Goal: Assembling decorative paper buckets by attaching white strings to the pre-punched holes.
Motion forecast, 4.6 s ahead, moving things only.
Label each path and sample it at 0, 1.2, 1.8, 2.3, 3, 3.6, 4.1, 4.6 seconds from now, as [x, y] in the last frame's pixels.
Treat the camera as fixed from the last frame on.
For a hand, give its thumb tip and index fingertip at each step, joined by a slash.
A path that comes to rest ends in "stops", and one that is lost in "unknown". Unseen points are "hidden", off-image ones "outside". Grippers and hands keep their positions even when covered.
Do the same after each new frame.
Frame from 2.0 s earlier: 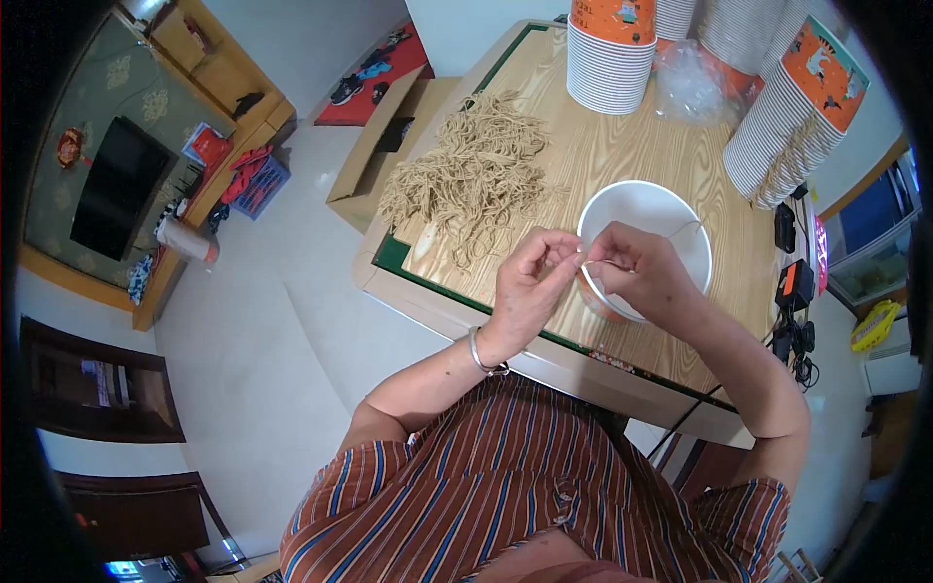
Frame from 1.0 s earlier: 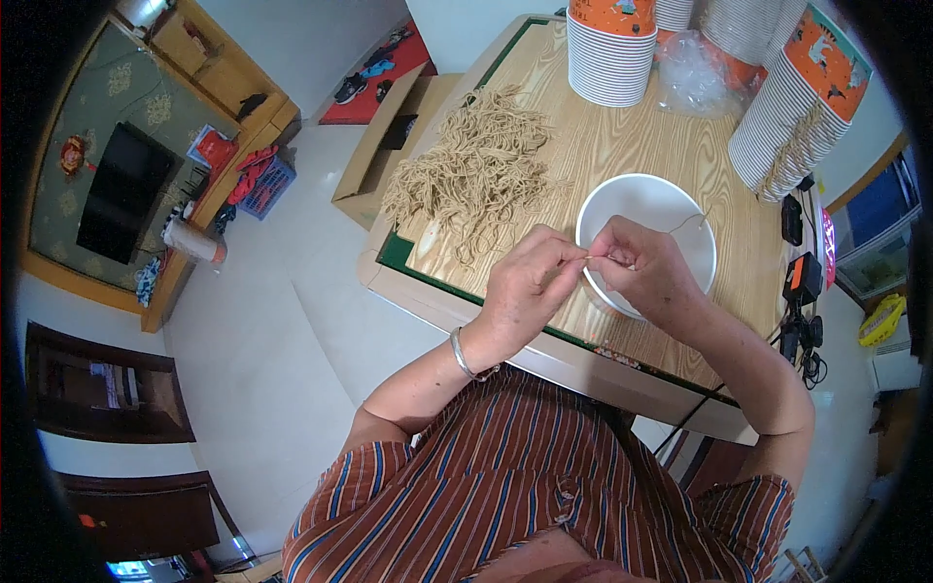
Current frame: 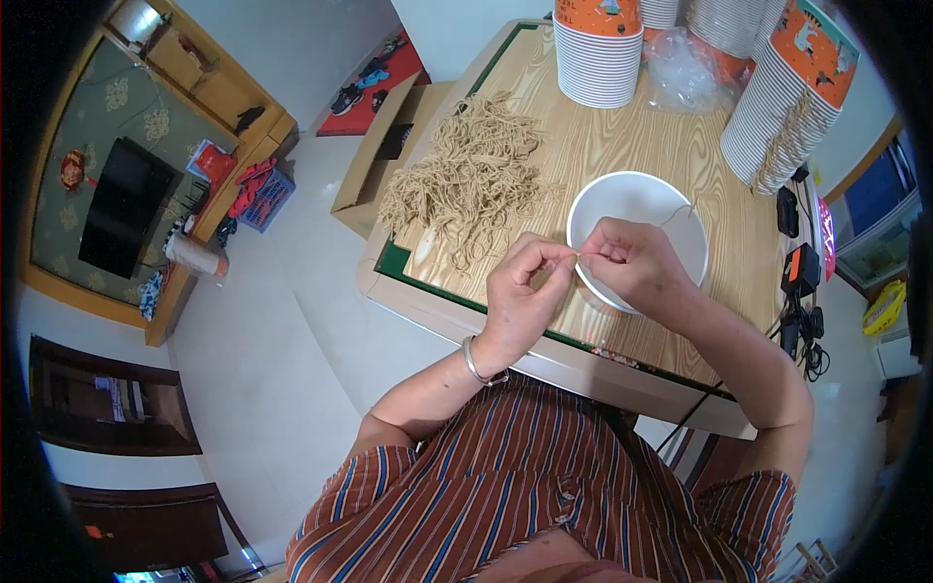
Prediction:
beige twine string: [663, 224] [663, 224] [660, 224] [674, 215] [601, 262] [596, 251] [671, 216] [674, 213]
right hand: [588, 262]/[596, 263] [593, 255]/[603, 248] [599, 267]/[600, 257] [595, 254]/[600, 245] [595, 252]/[594, 260] [593, 268]/[590, 252] [589, 248]/[596, 242] [592, 250]/[599, 248]

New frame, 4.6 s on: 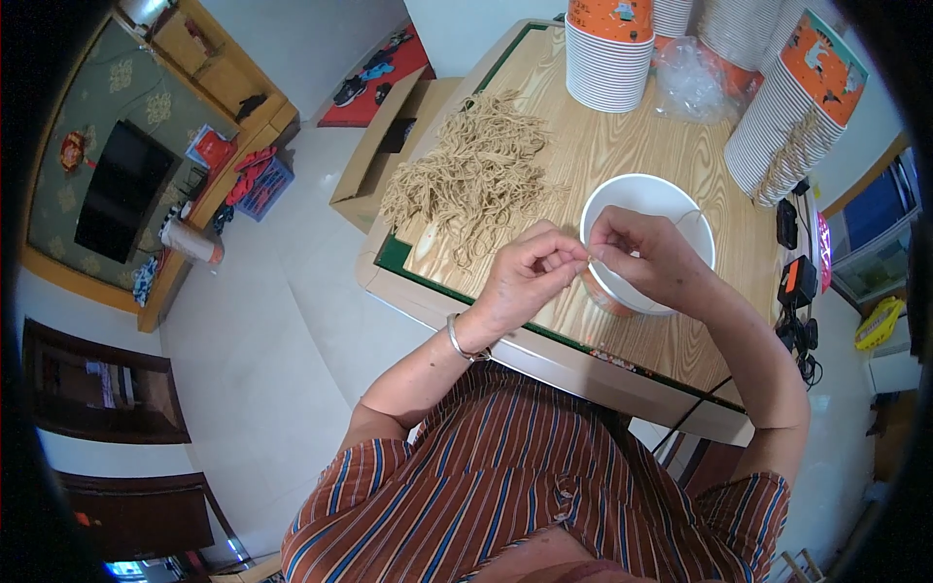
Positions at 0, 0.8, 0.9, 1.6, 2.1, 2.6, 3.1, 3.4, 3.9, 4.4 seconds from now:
orange paper bucket with white interior: [650, 240] [650, 242] [649, 241] [647, 244] [637, 251] [635, 255] [649, 270] [647, 276] [645, 275] [639, 279]
beige twine string: [679, 220] [669, 225] [668, 226] [672, 223] [602, 253] [599, 252] [633, 199] [672, 175] [662, 199] hidden
left hand: [578, 272]/[583, 259] [578, 278]/[581, 271] [575, 276]/[578, 269] [586, 272]/[588, 267] [579, 270]/[583, 268] [583, 271]/[586, 265] [582, 267]/[581, 261] [580, 257]/[577, 253] [586, 226]/[583, 226] [579, 218]/[582, 224]
right hand: [597, 252]/[603, 251] [595, 272]/[600, 265] [590, 270]/[597, 265] [592, 268]/[596, 254] [615, 258]/[611, 230] [623, 244]/[629, 228] [653, 188]/[654, 177] [693, 172]/[700, 173] [660, 212]/[663, 221] [667, 243]/[657, 248]

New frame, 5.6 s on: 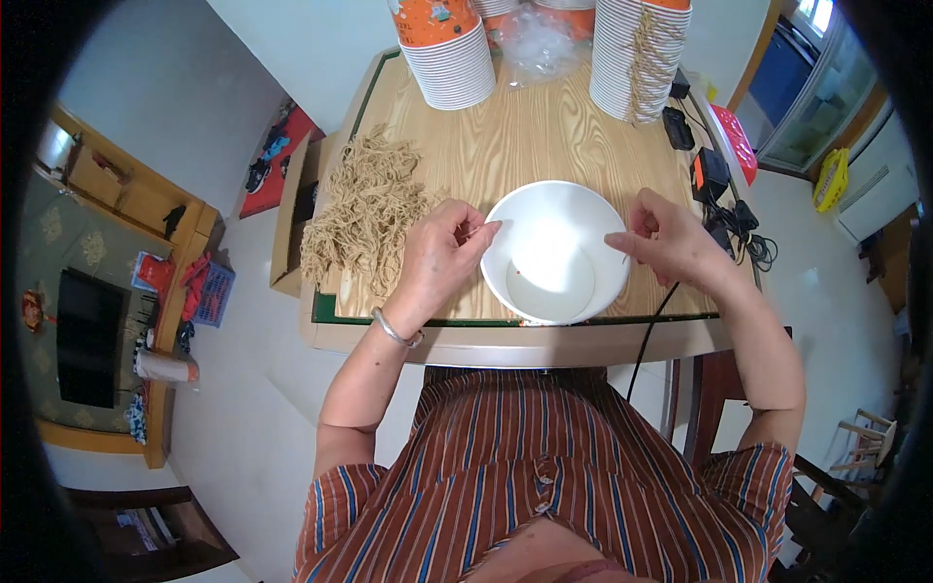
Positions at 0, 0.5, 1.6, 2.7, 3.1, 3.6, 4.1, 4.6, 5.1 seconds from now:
orange paper bucket with white interior: [555, 252] [555, 253] [559, 159] [595, 115] [600, 112] [606, 60] outside hidden outside
left hand: [492, 228]/[476, 232] [488, 226]/[474, 234] [486, 140]/[481, 149] [527, 80]/[520, 89] [537, 76]/[526, 83] [531, 31]/[523, 29] unknown
right hand: [616, 231]/[643, 242] [631, 243]/[634, 264] [620, 140]/[632, 162] [666, 122]/[672, 135] [668, 120]/[673, 132] [673, 85]/[681, 91] outside outside outside

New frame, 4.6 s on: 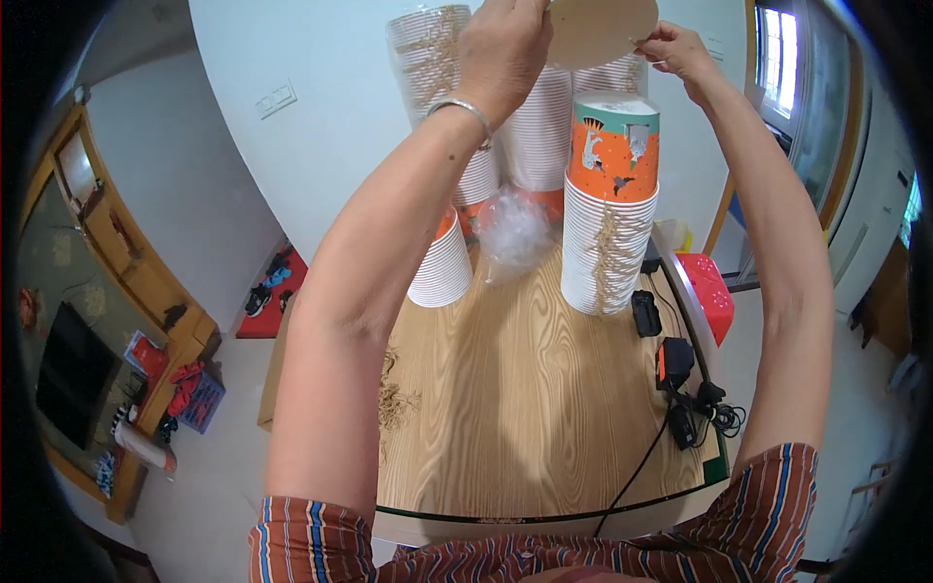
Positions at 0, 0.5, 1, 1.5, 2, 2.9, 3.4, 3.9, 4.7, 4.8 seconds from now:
orange paper bucket with white interior: [598, 26] [624, 74] [625, 88] [619, 109] [622, 125] [614, 141] stops
beige twine string: hidden hidden [637, 115] [638, 145] [641, 168] [618, 191] [617, 196] [616, 198] hidden hidden
left hand: [549, 6]/outside [585, 92]/[594, 77] [602, 139]/[613, 128] [603, 167]/[612, 159] [605, 181]/[612, 174] [574, 186]/[582, 176] [573, 192]/[582, 181] [571, 195]/[583, 182] [564, 178]/[566, 161] [561, 158]/[560, 141]
right hand: [632, 42]/[633, 42] [640, 88]/[634, 78] [646, 115]/[638, 114] [667, 149]/[669, 139] [662, 173]/[665, 161] [664, 193]/[660, 178] [663, 197]/[660, 180] [664, 200]/[660, 184] [665, 157]/[658, 150] [661, 155]/[654, 149]

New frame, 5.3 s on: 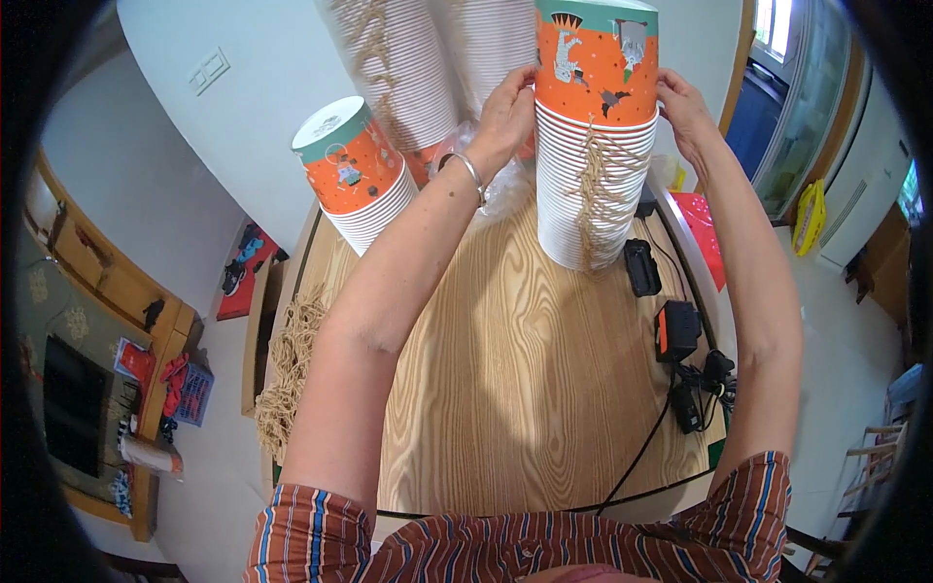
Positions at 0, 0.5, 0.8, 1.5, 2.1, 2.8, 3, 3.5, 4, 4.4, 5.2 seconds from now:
orange paper bucket with white interior: [347, 154] [347, 154] [347, 154] [347, 154] [348, 153] [275, 143] [307, 235] [359, 386] [341, 410] [328, 379] [289, 389]
orange paper bucket with white interior: hidden hidden hidden hidden hidden [365, 188] [399, 265] [408, 306] [384, 324] [363, 298] [434, 259]
left hand: [525, 85]/[535, 68] [527, 88]/[539, 80] [520, 91]/[528, 85] [320, 154]/[285, 145] [350, 178]/[330, 154] [282, 177]/[290, 154] [310, 266]/[344, 229] [314, 352]/[346, 315] [320, 400]/[358, 355] [306, 390]/[330, 347] [241, 447]/[262, 389]
right hand: [647, 80]/[637, 75] [647, 86]/[634, 77] [649, 89]/[636, 85] [519, 293]/[504, 259] [375, 188]/[395, 145] [338, 146]/[364, 77] [375, 223]/[375, 147] [387, 358]/[339, 316] [359, 388]/[317, 333] [375, 360]/[386, 364] [461, 267]/[463, 258]

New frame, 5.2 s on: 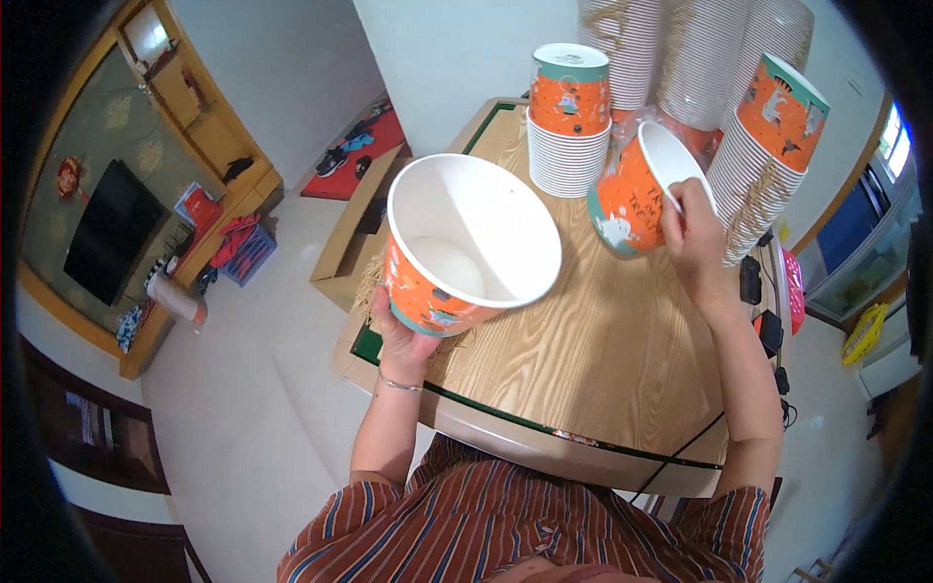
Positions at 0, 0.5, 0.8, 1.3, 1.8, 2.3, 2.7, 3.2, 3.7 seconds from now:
orange paper bucket with white interior: [466, 245] [497, 259] [509, 273] [527, 259] [525, 263] [562, 307] [551, 341] [556, 350] [578, 340]
orange paper bucket with white interior: [646, 189] [618, 201] [621, 195] [613, 205] stops
left hand: [372, 288]/[410, 243] [430, 282]/[474, 259] [475, 289]/[499, 263] [438, 271]/[496, 249] unknown
right hand: [669, 203]/[674, 197] [601, 234]/[606, 232] [604, 228]/[607, 219] [636, 197]/[632, 199] [616, 230]/[614, 220] [596, 290]/[596, 292] [582, 300]/[583, 308] [575, 316]/[580, 316] [592, 328]/[598, 317]

